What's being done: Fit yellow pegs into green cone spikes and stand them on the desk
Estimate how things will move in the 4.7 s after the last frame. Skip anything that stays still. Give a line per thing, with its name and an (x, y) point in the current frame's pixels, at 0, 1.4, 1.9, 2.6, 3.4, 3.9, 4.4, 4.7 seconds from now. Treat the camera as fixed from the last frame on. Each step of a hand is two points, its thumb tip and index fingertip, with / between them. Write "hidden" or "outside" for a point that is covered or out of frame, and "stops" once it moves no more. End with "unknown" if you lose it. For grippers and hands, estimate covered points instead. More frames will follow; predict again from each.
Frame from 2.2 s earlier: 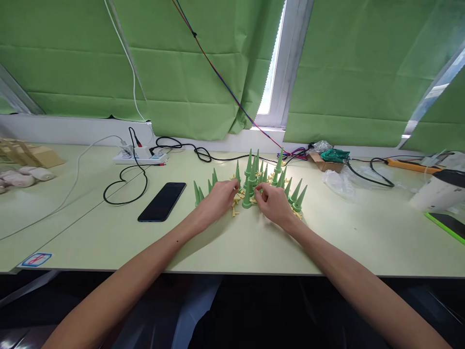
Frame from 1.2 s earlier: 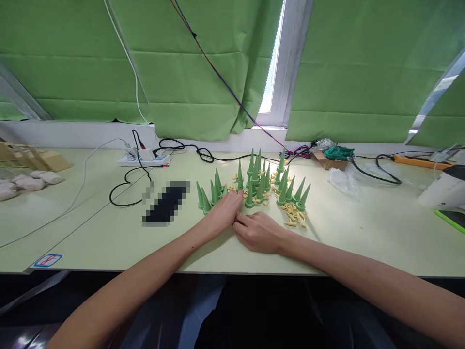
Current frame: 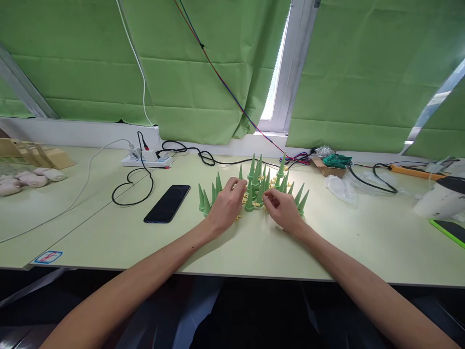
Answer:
left hand: (242, 189)/(248, 188) (257, 202)/(252, 181) (258, 209)/(257, 194) (259, 208)/(254, 213) (258, 203)/(257, 207) (258, 202)/(261, 202) stops

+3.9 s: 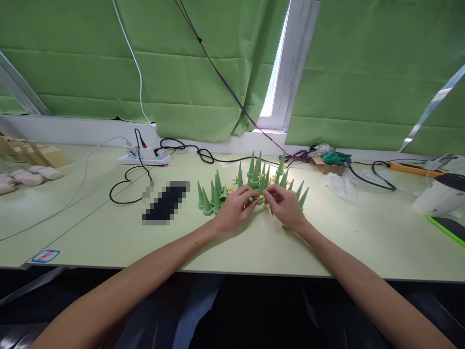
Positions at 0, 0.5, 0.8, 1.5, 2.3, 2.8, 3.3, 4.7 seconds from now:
right hand: (264, 192)/(266, 199) (264, 193)/(265, 197) (264, 194)/(264, 195) (264, 194)/(262, 197) (263, 194)/(262, 200) (263, 193)/(263, 199) (262, 193)/(267, 203) (261, 193)/(270, 212)

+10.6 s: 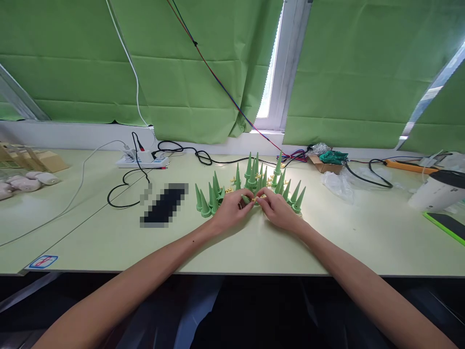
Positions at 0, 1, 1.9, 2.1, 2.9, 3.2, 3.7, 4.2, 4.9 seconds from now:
green cone spike: (246, 200) (248, 202) (249, 205) (249, 206) stops
right hand: (258, 198)/(258, 202) (259, 198)/(267, 207) stops

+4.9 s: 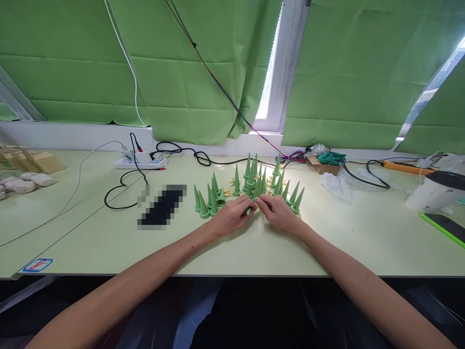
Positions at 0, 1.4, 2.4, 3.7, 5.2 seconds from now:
green cone spike: (248, 210) (251, 203) (270, 183) (263, 202) (266, 188)
left hand: (253, 208)/(254, 211) (253, 213)/(259, 198) (259, 220)/(268, 213) (247, 206)/(253, 206) (261, 215)/(269, 209)
right hand: (257, 200)/(268, 209) (251, 209)/(254, 207) (270, 183)/(272, 185) (269, 187)/(268, 176) (276, 168)/(277, 169)

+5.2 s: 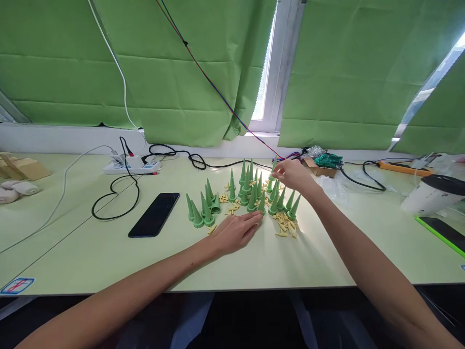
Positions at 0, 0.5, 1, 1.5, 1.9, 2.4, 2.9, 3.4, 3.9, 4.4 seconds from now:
green cone spike: (274, 191) (272, 193) (270, 192) (270, 188) (269, 191) (272, 196) (272, 197) (273, 191) (270, 195) (269, 199)
left hand: (257, 226)/(265, 219) (258, 227)/(264, 223) (262, 224)/(268, 220) (263, 223)/(271, 217) (265, 223)/(268, 222) (265, 222)/(266, 223) (266, 220)/(267, 222) (266, 217)/(272, 213) (263, 220)/(267, 224) (262, 223)/(261, 229)
right hand: (272, 175)/(274, 176) (276, 180)/(274, 183) (272, 177)/(273, 179) (272, 176)/(272, 179) (272, 178)/(272, 183) (275, 181)/(273, 184) (275, 181)/(275, 186) (277, 174)/(276, 178) (270, 181)/(271, 186) (269, 185)/(270, 189)

